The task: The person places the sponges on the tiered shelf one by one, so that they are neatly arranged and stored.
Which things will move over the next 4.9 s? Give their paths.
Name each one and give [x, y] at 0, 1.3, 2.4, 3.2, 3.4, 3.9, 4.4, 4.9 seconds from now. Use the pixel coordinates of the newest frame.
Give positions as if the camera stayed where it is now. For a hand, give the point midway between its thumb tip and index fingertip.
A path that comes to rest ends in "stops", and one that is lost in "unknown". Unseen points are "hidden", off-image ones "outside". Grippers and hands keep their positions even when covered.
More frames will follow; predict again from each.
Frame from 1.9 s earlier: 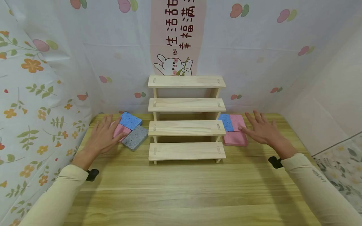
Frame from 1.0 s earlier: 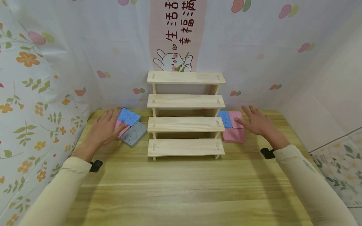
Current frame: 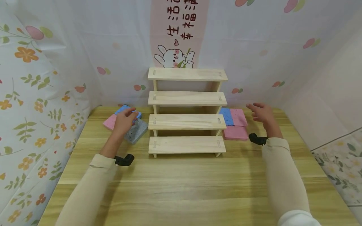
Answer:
pink speckled sponge: [239, 117] [238, 117] [250, 112] [253, 109] [252, 108] [252, 106] [250, 95] [235, 82]
left hand: [138, 109] [153, 114] stops
right hand: [254, 103] [248, 120] [262, 112] [260, 106] [262, 104] [265, 101] [264, 91] [249, 75]

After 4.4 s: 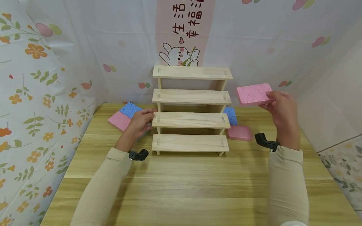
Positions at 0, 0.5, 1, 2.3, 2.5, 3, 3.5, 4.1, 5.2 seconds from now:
pink speckled sponge: [255, 94] [241, 81] [218, 71] [184, 64] [180, 65] [175, 65] stops
right hand: [270, 91] [254, 74] [230, 64] [195, 57] [191, 57] [185, 58] [186, 61] [191, 61] [214, 64]

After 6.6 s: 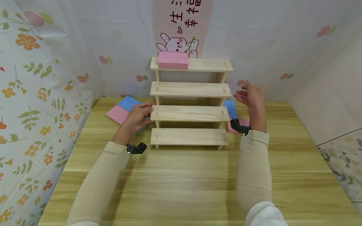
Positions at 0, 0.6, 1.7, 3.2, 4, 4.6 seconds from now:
blue sponge: [231, 109] [231, 109] [231, 109] [237, 107] [241, 103] [246, 97]
right hand: [245, 84] [245, 96] [239, 107] [245, 105] [250, 99] [256, 93]

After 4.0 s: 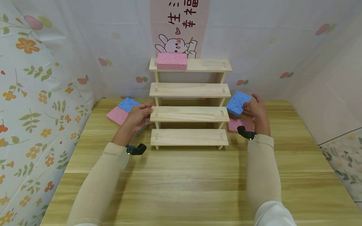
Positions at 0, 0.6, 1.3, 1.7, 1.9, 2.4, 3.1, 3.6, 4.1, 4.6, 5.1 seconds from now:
blue sponge: [239, 103] [244, 97] [249, 87] [255, 78] [254, 72] [239, 62] [218, 60] [208, 59] [205, 60] stops
right hand: [250, 99] [256, 93] [266, 85] [273, 74] [272, 68] [255, 57] [234, 54] [224, 53] [222, 53] [223, 56] [237, 58]

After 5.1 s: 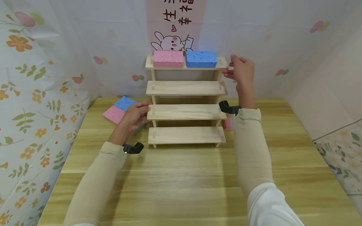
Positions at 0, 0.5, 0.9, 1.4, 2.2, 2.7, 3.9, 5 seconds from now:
pink sponge: [229, 123] [229, 123] [229, 123] [229, 123] [229, 123] [237, 123] [239, 118] [243, 93]
right hand: [233, 56] [241, 74] [247, 88] [252, 100] [251, 120] [248, 124] [252, 120] [258, 94]

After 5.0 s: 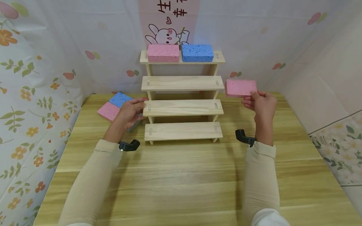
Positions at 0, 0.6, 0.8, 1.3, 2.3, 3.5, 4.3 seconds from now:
pink sponge: [241, 88] [241, 82] [239, 78] [222, 77] [202, 79] stops
left hand: [149, 101] [149, 101] [149, 101] [149, 101] [149, 100] [134, 99] [118, 110]
right hand: [256, 89] [257, 82] [254, 78] [236, 76] [215, 78] [221, 78] [233, 94]

